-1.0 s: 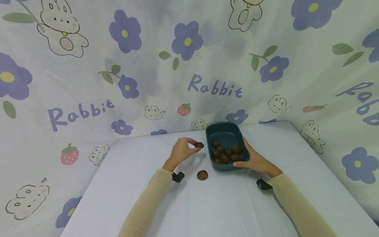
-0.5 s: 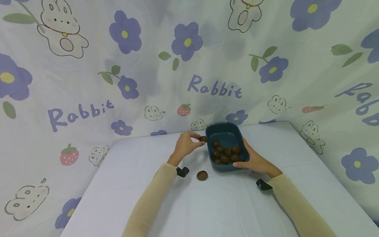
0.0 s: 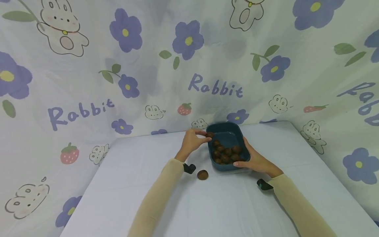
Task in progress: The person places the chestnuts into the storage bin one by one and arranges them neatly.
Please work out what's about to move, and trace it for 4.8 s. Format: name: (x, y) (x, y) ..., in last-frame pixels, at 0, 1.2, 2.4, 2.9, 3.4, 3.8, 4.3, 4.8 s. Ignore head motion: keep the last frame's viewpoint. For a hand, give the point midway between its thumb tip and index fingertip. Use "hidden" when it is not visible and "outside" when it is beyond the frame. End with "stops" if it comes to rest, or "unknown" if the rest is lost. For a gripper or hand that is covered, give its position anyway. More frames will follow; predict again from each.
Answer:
dark brown chestnut: (209, 135) (216, 141) stops
left hand: (203, 137) (214, 144) (216, 144) (216, 143) (215, 143) (216, 143) (215, 142) (204, 138)

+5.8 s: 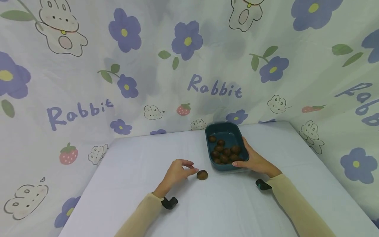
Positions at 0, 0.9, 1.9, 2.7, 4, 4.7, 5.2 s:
brown chestnut with tan base: (202, 174) (202, 175) (201, 174) (195, 159) (201, 136) (213, 137) (215, 140)
left hand: (189, 169) (195, 177) (195, 177) (187, 162) (193, 139) (206, 140) (208, 142)

